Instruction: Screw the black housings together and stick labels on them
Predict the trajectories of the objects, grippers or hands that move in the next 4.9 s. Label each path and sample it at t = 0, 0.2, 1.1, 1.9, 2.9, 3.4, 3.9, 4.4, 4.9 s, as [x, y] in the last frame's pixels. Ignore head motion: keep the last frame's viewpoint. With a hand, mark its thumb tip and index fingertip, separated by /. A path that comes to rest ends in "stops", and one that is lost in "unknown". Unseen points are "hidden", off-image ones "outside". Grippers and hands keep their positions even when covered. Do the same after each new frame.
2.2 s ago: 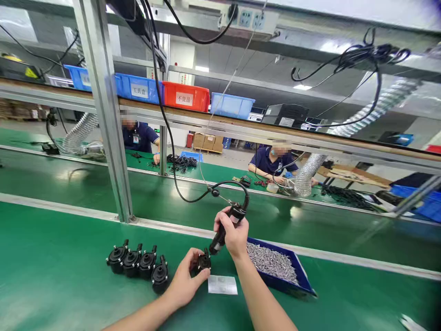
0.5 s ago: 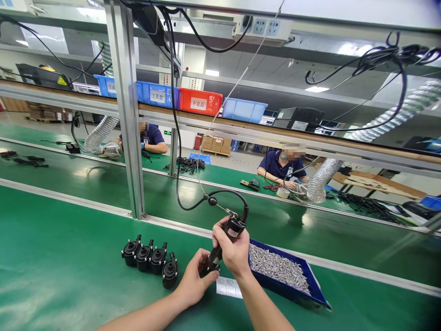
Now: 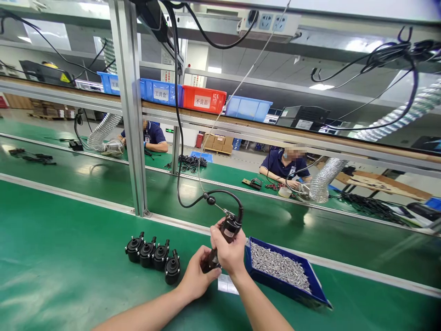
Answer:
black corded electric screwdriver: [223, 241] [221, 241] [234, 231] [233, 232] [225, 233] [236, 231] [235, 231] [231, 230] [227, 233]
black round pump housing: [209, 264] [208, 265] [220, 266] [214, 265] [217, 270] [211, 256] [209, 254] [206, 252] [209, 257]
left hand: [223, 272]/[216, 258] [223, 272]/[216, 257] [223, 274]/[215, 258] [224, 276]/[216, 261] [225, 279]/[215, 259] [212, 257]/[209, 250] stops
right hand: [212, 225]/[217, 227] [212, 226]/[217, 229] [226, 216]/[231, 217] [224, 219]/[229, 217] [215, 219]/[221, 219] [230, 218]/[233, 218] [224, 217]/[230, 217] [221, 217]/[227, 217] [218, 219]/[224, 221]

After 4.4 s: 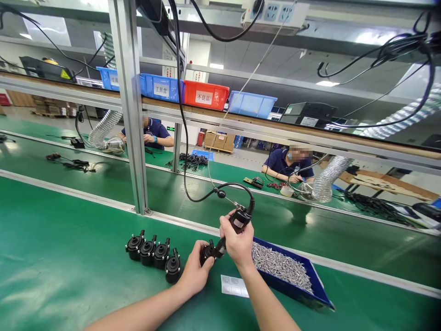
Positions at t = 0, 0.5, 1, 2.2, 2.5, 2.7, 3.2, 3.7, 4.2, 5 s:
black corded electric screwdriver: [232, 230] [229, 233] [245, 231] [268, 229] [268, 229] [272, 230] [261, 230] [241, 229] [236, 230] [238, 231]
black round pump housing: [207, 254] [210, 259] [219, 267] [223, 261] [240, 248] [240, 248] [240, 248] hidden hidden hidden
black round pump housing: [174, 268] [174, 268] [174, 268] [174, 268] [174, 268] [185, 265] [210, 260] stops
left hand: [212, 259]/[210, 251] [213, 259]/[210, 250] [215, 266]/[211, 252] [213, 269]/[213, 253] [213, 282]/[216, 247] [173, 279]/[190, 244] [210, 274]/[216, 253] [219, 268]/[217, 259] stops
right hand: [222, 216]/[228, 217] [219, 219]/[225, 221] [236, 214]/[241, 215] [259, 212]/[264, 215] [259, 211]/[263, 214] [263, 212]/[267, 214] [252, 214]/[255, 214] [234, 214]/[238, 215] [227, 215]/[232, 215] [227, 215]/[234, 217]

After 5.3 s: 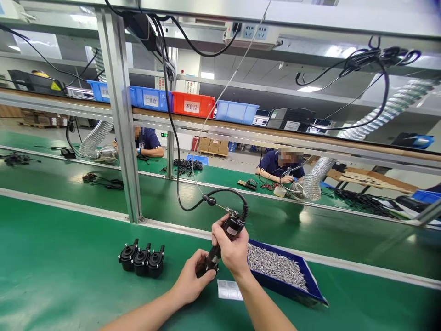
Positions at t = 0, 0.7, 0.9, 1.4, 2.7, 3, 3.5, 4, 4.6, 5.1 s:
black round pump housing: [207, 268] [207, 268] [204, 267] [205, 266] [211, 267] [210, 268] [204, 256] stops
left hand: [215, 272]/[213, 264] [216, 272]/[212, 264] [217, 271]/[213, 261] [218, 273]/[214, 258] [220, 278]/[211, 260] [220, 279]/[212, 260] [212, 263]/[207, 253] [212, 263]/[206, 254] [213, 263]/[206, 255] [209, 259]/[205, 251]
right hand: [215, 224]/[220, 223] [211, 224]/[217, 223] [207, 228]/[212, 228] [205, 227]/[211, 229] [210, 220]/[216, 220] [210, 220]/[217, 221] [221, 219]/[226, 219] [214, 220]/[220, 222] [213, 224]/[218, 226] [218, 223]/[222, 226]

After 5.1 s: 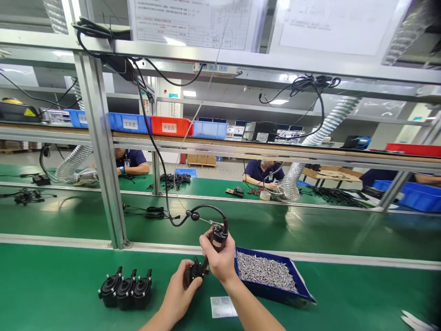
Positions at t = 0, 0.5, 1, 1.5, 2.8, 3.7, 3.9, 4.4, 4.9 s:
black corded electric screwdriver: [215, 246] [235, 238] [229, 240] [217, 242] [210, 248] [205, 260] [207, 259] [202, 259] [202, 259]
black round pump housing: [194, 273] [208, 268] [208, 268] [208, 268] hidden hidden hidden hidden hidden
black round pump housing: [142, 292] [142, 292] [185, 283] [194, 286] [193, 288] [191, 293] stops
left hand: [199, 276]/[195, 268] [171, 303]/[184, 264] [189, 300]/[196, 272] [202, 290]/[200, 284] [204, 293]/[196, 285] [205, 305]/[203, 286] [205, 306]/[203, 288] [207, 306]/[207, 282] [208, 306]/[207, 284]
right hand: [201, 236]/[206, 238] [227, 223]/[230, 223] [219, 228]/[222, 228] [207, 228]/[212, 230] [199, 234]/[205, 240] [193, 249]/[197, 251] [193, 249]/[196, 251] [187, 250]/[193, 252] [187, 250]/[193, 254]

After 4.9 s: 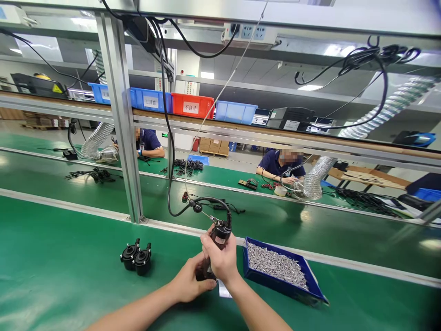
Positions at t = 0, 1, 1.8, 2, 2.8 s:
black corded electric screwdriver: [216, 245] [223, 235] [219, 237] [219, 238] [227, 238]
black round pump housing: [205, 273] [209, 273] [208, 272] [209, 273] [200, 263]
left hand: [218, 286]/[217, 267] [218, 287]/[212, 265] [218, 290]/[212, 265] [219, 289]/[213, 264] [208, 270]/[203, 260]
right hand: [203, 234]/[208, 238] [211, 223]/[216, 225] [206, 225]/[213, 229] [205, 226]/[211, 231] [217, 224]/[220, 224]

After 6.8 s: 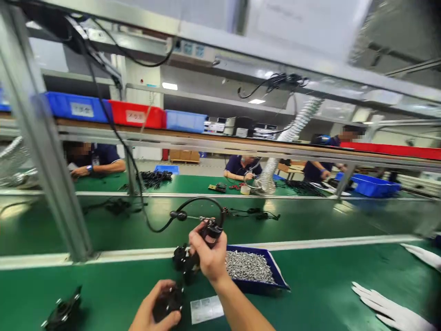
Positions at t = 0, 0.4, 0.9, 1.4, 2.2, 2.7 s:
black corded electric screwdriver: [204, 244] [189, 248] [187, 250] [186, 251] [181, 253] [180, 266]
black round pump housing: [169, 304] [157, 299] [154, 298] [151, 300] [152, 306] [146, 316]
left hand: [178, 310]/[177, 290] [177, 308]/[173, 298] [175, 308]/[172, 296] [175, 309]/[172, 297] [176, 310]/[170, 300] [178, 314]/[176, 299]
right hand: [191, 233]/[195, 233] [179, 238]/[184, 238] [177, 239]/[181, 240] [175, 240]/[179, 242] [168, 240]/[178, 242] [169, 252]/[174, 251]

